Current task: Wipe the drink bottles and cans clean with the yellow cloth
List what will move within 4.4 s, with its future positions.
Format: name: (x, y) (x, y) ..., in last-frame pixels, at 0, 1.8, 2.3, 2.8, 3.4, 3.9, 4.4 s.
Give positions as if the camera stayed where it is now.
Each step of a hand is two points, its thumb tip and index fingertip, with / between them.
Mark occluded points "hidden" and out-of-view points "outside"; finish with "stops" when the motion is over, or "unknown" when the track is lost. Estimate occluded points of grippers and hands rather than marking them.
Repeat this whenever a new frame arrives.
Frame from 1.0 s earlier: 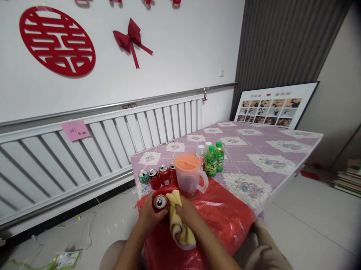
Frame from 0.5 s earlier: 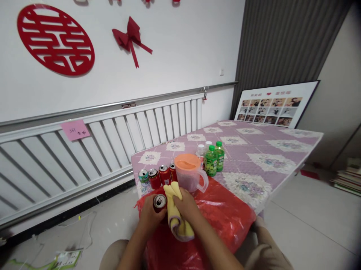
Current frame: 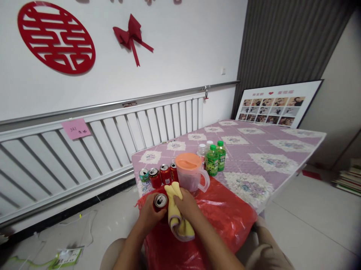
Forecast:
yellow cloth: (177, 214) (179, 222) (178, 214) (179, 211) (179, 214) (180, 219) (180, 224)
right hand: (171, 195)/(173, 192) (171, 203)/(174, 199) (172, 195)/(174, 191) (171, 194)/(173, 190) (172, 196)/(175, 192) (171, 200)/(174, 195) unknown

